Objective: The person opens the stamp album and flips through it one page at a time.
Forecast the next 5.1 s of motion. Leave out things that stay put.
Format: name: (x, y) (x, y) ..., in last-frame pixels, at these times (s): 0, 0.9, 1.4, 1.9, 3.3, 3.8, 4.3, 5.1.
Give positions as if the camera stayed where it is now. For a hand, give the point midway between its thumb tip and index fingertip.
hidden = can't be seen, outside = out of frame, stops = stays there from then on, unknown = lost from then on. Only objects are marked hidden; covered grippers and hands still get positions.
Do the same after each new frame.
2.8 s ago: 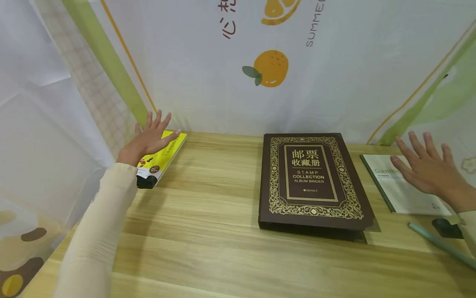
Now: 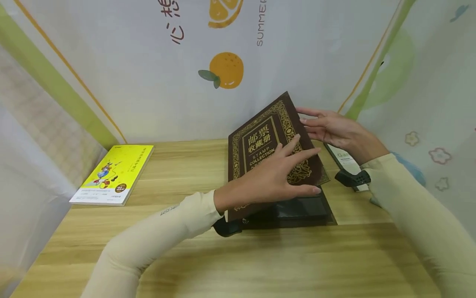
brown stamp album binder: (272, 160) (257, 158) (247, 162) (227, 171) hidden (227, 184) stops
black page with two blue landscape stamps: (296, 209) (296, 209) (296, 209) (296, 209) (296, 209) (296, 209) (296, 209) (273, 176)
left hand: (320, 171) (289, 163) (261, 159) (207, 155) unknown
right hand: (300, 113) (294, 172) (292, 211) (294, 213) (295, 211) (294, 205) (296, 147) (295, 148)

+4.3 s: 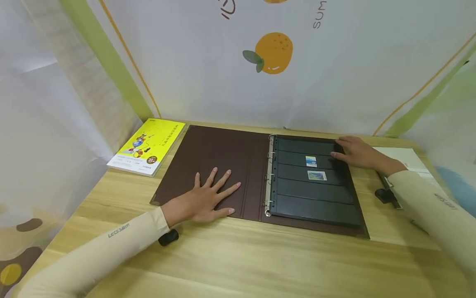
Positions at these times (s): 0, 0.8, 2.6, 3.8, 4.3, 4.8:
black page with two blue landscape stamps: (312, 178) (312, 177) (317, 164) (302, 151) (292, 156) (279, 151)
right hand: (335, 148) (333, 149) (349, 142) (325, 121) (305, 116) (304, 115)

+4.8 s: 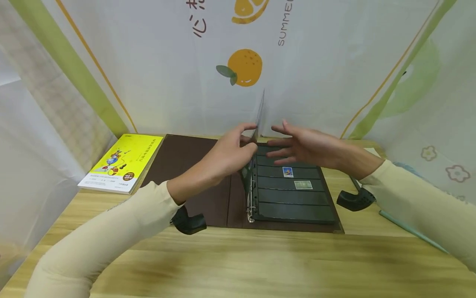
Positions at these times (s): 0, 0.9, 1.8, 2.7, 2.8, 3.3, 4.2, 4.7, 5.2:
black page with two blue landscape stamps: (253, 157) (214, 171) (217, 177) stops
left hand: (255, 134) (185, 161) (209, 186) (235, 210) stops
right hand: (275, 123) (303, 168) unknown

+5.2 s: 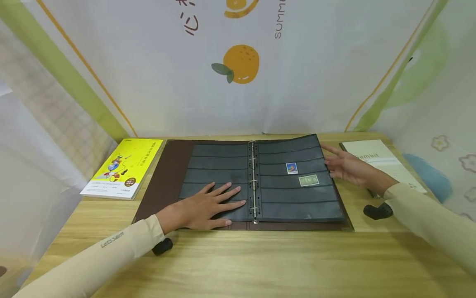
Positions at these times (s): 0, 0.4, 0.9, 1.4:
black page with blue and green stamps: (295, 177) (296, 172) (291, 160) hidden
right hand: (326, 152) (326, 146) (310, 116) unknown

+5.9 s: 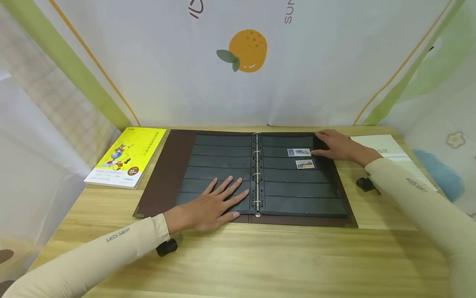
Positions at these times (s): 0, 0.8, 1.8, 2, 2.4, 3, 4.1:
black page with pale blue and brown stamps: (299, 172) (299, 171) (300, 159) (298, 155) (290, 150) (280, 148) (250, 160)
right hand: (315, 143) (319, 130) (331, 141) (331, 136) (322, 125) (297, 115) (277, 135)

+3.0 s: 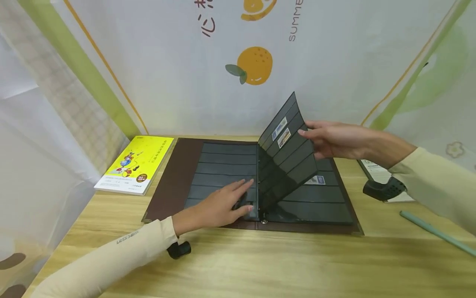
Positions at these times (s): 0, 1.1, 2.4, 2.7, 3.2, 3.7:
black page with pale blue and brown stamps: (286, 155) (258, 166) (225, 179) stops
left hand: (254, 194) (258, 138) (193, 184) (194, 189) (215, 189) (252, 203)
right hand: (302, 124) (283, 143) unknown

